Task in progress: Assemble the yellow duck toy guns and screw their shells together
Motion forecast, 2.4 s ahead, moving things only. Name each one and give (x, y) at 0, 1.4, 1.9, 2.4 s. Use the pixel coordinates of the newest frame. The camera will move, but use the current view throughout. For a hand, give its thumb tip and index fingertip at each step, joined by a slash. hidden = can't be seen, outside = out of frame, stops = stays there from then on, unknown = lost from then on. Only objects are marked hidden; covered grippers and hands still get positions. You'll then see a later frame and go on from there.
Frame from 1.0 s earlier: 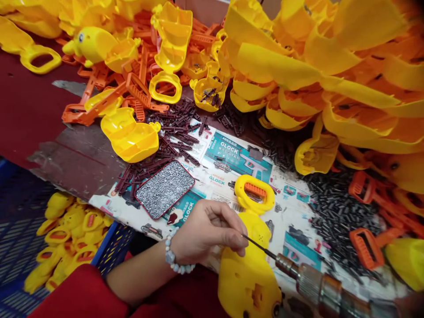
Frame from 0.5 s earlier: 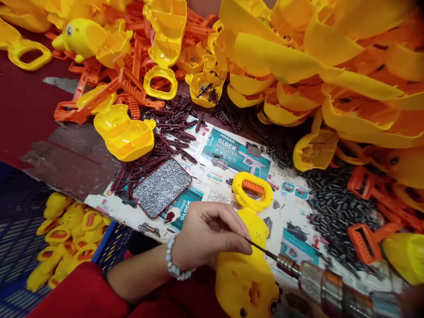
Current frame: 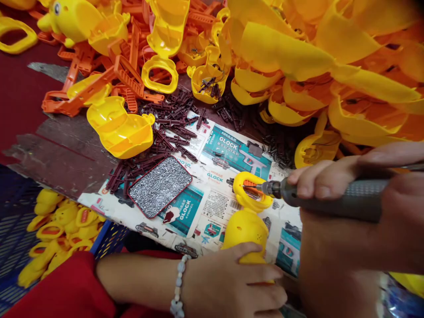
assembled yellow duck toy gun: (246, 237) (246, 265) (246, 265) (252, 255)
grey electric screwdriver: (335, 197) hidden hidden (391, 226)
left hand: outside/(272, 317) (188, 200)/(191, 203) (218, 229)/(220, 237) outside/(261, 266)

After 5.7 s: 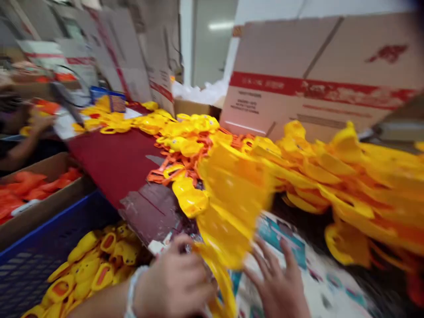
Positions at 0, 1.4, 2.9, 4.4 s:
yellow duck shell half: (225, 216) (265, 312) (266, 316) (266, 316)
small dark maroon plastic rod: hidden (283, 261) (262, 275) (271, 277)
left hand: (203, 280)/(204, 284) outside outside outside

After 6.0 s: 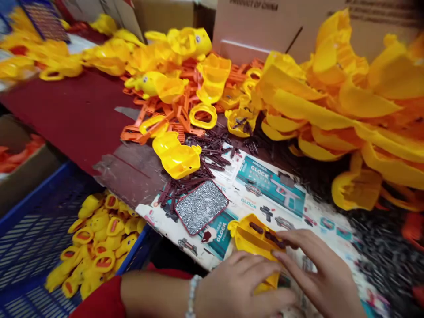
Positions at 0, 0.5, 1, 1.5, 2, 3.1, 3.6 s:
yellow duck shell half: (257, 252) (265, 276) (265, 276) (257, 287) (266, 297) (276, 299) (271, 301)
small dark maroon plastic rod: (266, 234) (280, 241) (280, 241) (280, 241) (288, 241) stops
orange trigger lever with handle: (156, 126) (150, 122) (270, 306) (270, 279) (269, 274) (274, 317) (275, 317)
left hand: (275, 312)/(281, 283) (131, 131)/(133, 130) (264, 283)/(275, 284) (252, 242)/(274, 225) (265, 250)/(278, 234) (273, 238)/(274, 235) (271, 241)/(273, 236)

